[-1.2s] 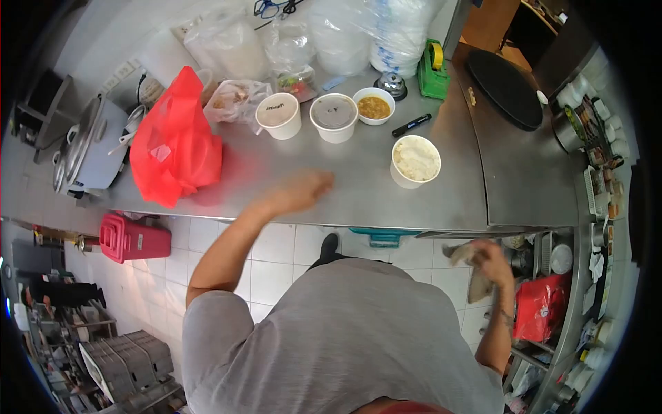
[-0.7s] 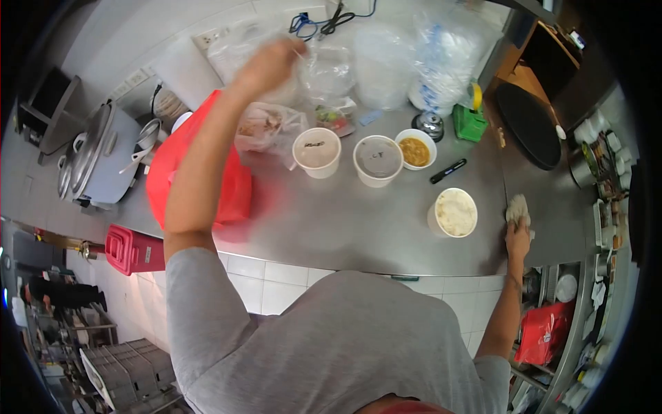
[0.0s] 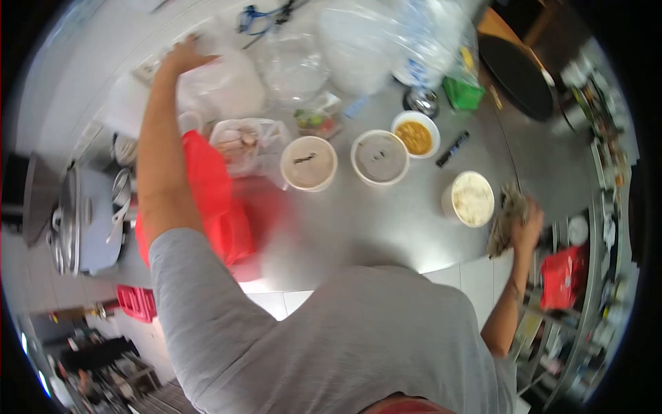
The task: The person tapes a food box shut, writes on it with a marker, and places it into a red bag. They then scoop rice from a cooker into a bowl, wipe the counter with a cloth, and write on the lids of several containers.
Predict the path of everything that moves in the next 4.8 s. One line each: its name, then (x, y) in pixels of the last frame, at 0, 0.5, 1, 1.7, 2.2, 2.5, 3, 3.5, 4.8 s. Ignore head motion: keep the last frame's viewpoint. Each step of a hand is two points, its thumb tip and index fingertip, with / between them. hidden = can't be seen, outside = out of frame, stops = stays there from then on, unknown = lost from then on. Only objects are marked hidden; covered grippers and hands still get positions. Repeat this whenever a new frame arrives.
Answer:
beige cleaning cloth: (507, 219) (504, 208) (514, 211) (514, 211) (514, 211) (502, 222) (379, 270) (348, 254) (348, 254)
clear plastic lid: hidden hidden (476, 209) (457, 196) (464, 193) (461, 188) stops
left hand: (214, 61)/(190, 34) (130, 20)/(125, 25) (486, 193)/(482, 191) (462, 175)/(455, 175) (462, 176)/(456, 176) (480, 186)/(476, 178) (383, 271)/(376, 254) (427, 241)/(416, 214) (508, 180)/(504, 184)
right hand: (521, 215)/(527, 197) (517, 199)/(518, 193) (508, 192)/(500, 186) (481, 175)/(473, 172) (493, 193)/(492, 181) (513, 220)/(518, 211) (403, 262)/(381, 249) (483, 189)/(477, 178) (477, 85)/(465, 90)

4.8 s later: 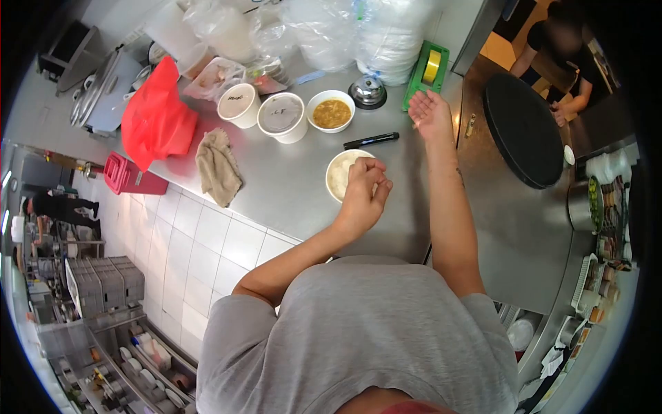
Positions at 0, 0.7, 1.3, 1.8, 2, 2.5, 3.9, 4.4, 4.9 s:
white paper tub of rice: (349, 176) (349, 176) (356, 175) (330, 185) (304, 187) (240, 174) stops
clear plastic lid: (349, 176) (349, 176) (356, 174) (329, 185) (303, 187) (238, 172) stops
black marker pen: (371, 140) (371, 140) (371, 140) (371, 140) (371, 140) (355, 131) (199, 180) (205, 184) (205, 180)
black marker cap: hidden hidden hidden hidden hidden hidden (372, 193) (414, 202) (415, 203)
left hand: (389, 182)/(383, 184) (361, 198)/(355, 204) (336, 198)/(327, 198) (308, 194)/(305, 178) (277, 189)/(284, 177) (217, 176)/(225, 178) (203, 162)/(204, 167) (218, 172)/(214, 176) (216, 168)/(212, 173)
right hand: (429, 90)/(417, 93) (399, 103)/(395, 95) (376, 162)/(373, 144) (343, 176)/(343, 165) (313, 178)/(323, 169) (351, 133)/(354, 122) (359, 194)/(362, 186) (403, 194)/(406, 190) (404, 194)/(407, 192)

